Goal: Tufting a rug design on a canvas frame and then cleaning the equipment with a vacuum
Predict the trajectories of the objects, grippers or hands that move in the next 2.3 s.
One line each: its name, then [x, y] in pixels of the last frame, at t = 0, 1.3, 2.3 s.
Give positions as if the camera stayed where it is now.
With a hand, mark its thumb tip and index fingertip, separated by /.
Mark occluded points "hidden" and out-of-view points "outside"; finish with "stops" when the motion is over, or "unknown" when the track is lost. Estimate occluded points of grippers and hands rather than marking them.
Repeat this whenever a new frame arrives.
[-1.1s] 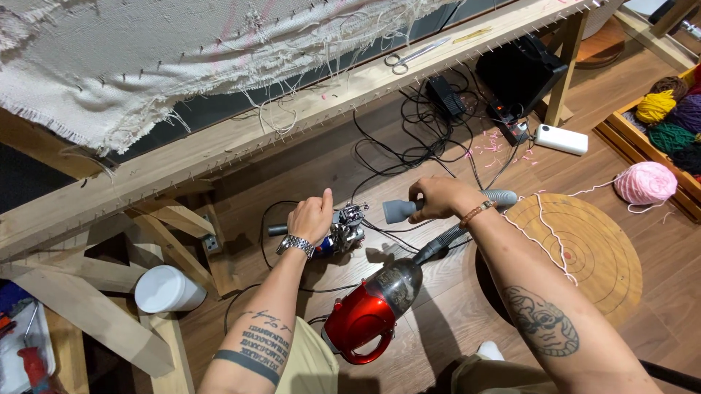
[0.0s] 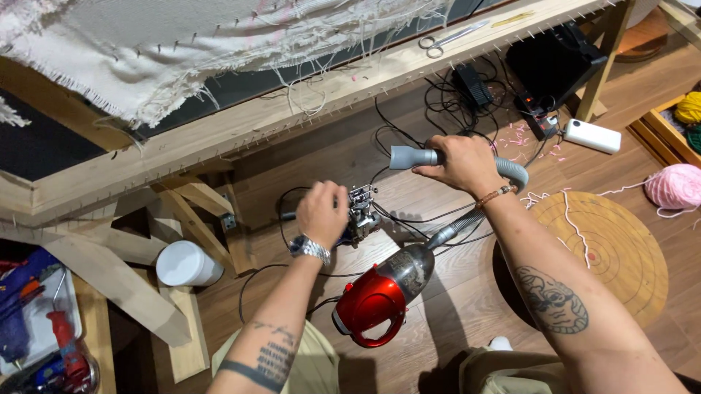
red handheld vacuum with grey hose: [388, 289] [384, 277] [224, 251]
left hand: [342, 189]/[337, 197] [397, 292]/[368, 301] [191, 253]/[181, 293]
right hand: [423, 172]/[432, 153] [467, 114]/[482, 101] [519, 103]/[506, 114]

